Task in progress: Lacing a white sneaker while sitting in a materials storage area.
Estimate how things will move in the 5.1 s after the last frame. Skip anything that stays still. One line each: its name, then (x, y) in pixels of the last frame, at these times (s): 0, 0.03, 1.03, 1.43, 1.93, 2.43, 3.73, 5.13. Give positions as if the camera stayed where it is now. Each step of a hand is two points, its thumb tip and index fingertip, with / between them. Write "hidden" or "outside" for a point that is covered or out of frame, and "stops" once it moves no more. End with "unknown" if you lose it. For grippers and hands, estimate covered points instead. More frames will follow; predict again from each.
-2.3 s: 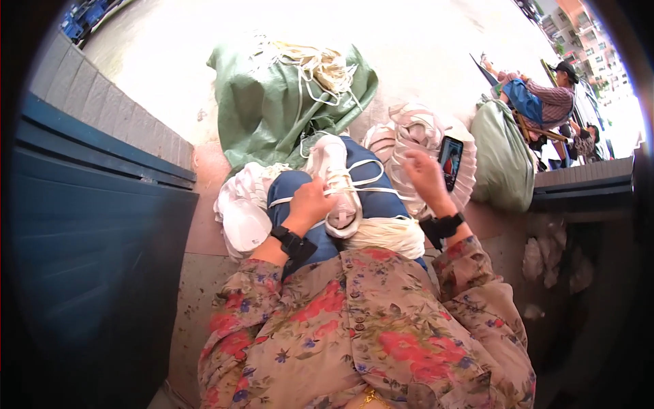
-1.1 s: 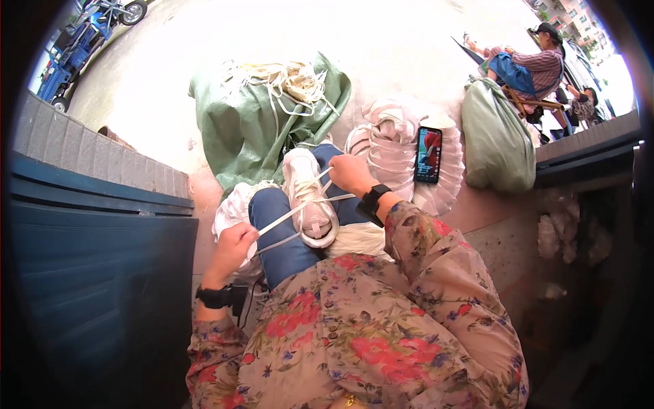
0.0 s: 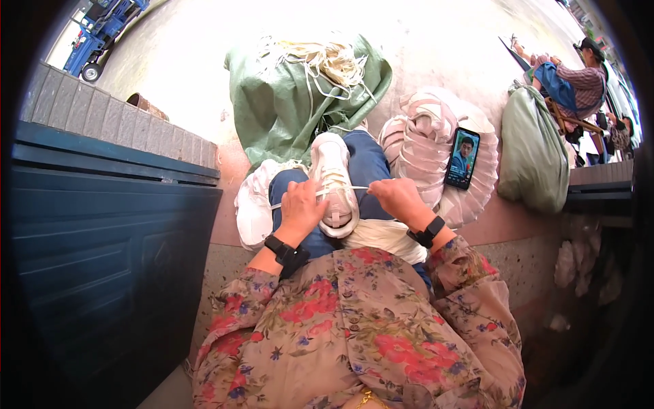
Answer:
left hand: (325, 202)/(316, 190) (324, 202)/(315, 190) (311, 196)/(306, 194) (294, 215)/(299, 207) (169, 136)/(178, 134) (318, 205)/(316, 212) (312, 189)/(309, 192) (309, 199)/(312, 191)
right hand: (373, 194)/(375, 194) (376, 194)/(377, 193) (379, 201)/(379, 195) (516, 188)/(507, 177) (445, 201)/(440, 195) (360, 200)/(357, 201) (357, 187)/(357, 186) (358, 190)/(359, 189)

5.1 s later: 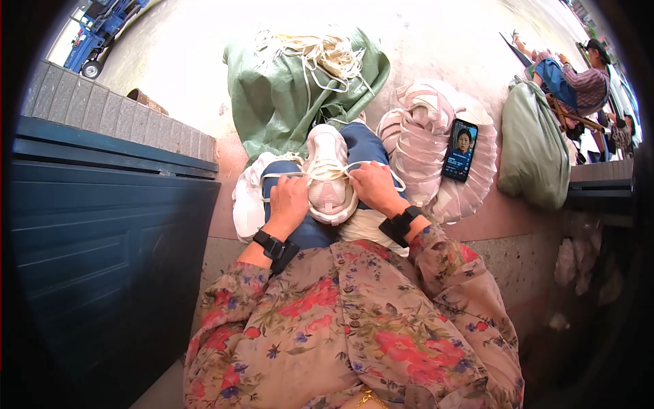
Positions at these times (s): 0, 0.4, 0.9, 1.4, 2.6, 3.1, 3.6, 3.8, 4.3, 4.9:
white shoelace: (328, 172) (342, 170) (347, 163) (347, 155) (330, 177) (323, 175) (326, 172) (323, 174) (326, 173) (341, 181)
left hand: (304, 190)/(307, 182) (335, 154)/(335, 150) (349, 165)/(346, 149) (346, 152)/(346, 137) (305, 176)/(312, 160) (302, 182)/(302, 176) (302, 180)/(301, 178) (287, 169)/(291, 163) (293, 174)/(295, 170) (305, 175)/(307, 176)
right hand: (353, 181)/(355, 180) (350, 186)/(350, 182) (344, 185)/(344, 183) (344, 188)/(344, 186) (328, 209)/(326, 216) (319, 189)/(312, 188) (318, 191)/(315, 188) (324, 194)/(324, 188) (325, 190)/(325, 187) (448, 194)/(441, 202)

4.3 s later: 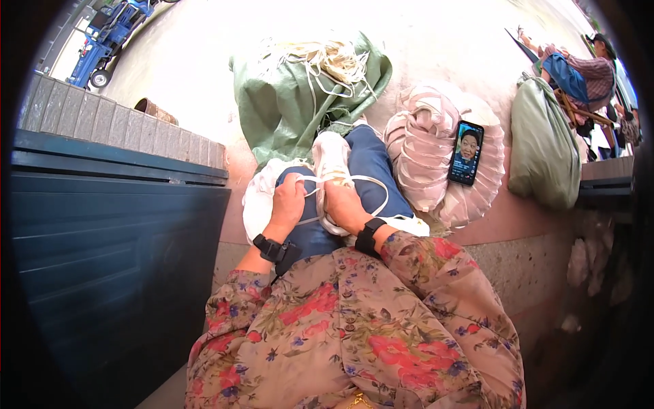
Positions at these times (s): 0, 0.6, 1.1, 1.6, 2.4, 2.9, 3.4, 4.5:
white shoelace: (330, 179) (341, 189) (350, 185) (350, 178) (337, 184) stops
left hand: (298, 181)/(300, 177) (310, 182)/(312, 182) (325, 199)/(328, 197) (322, 196)/(325, 204) (310, 200)/(313, 201) (307, 200)/(309, 204) (311, 196)/(312, 195) (325, 204)/(323, 203)
right hand: (330, 196)/(330, 193) (443, 204)/(436, 211) (480, 168)/(466, 170) (458, 116)/(443, 119) (366, 194)/(369, 197) (358, 197)/(359, 198) (355, 196)/(354, 196) (353, 195)/(356, 197)

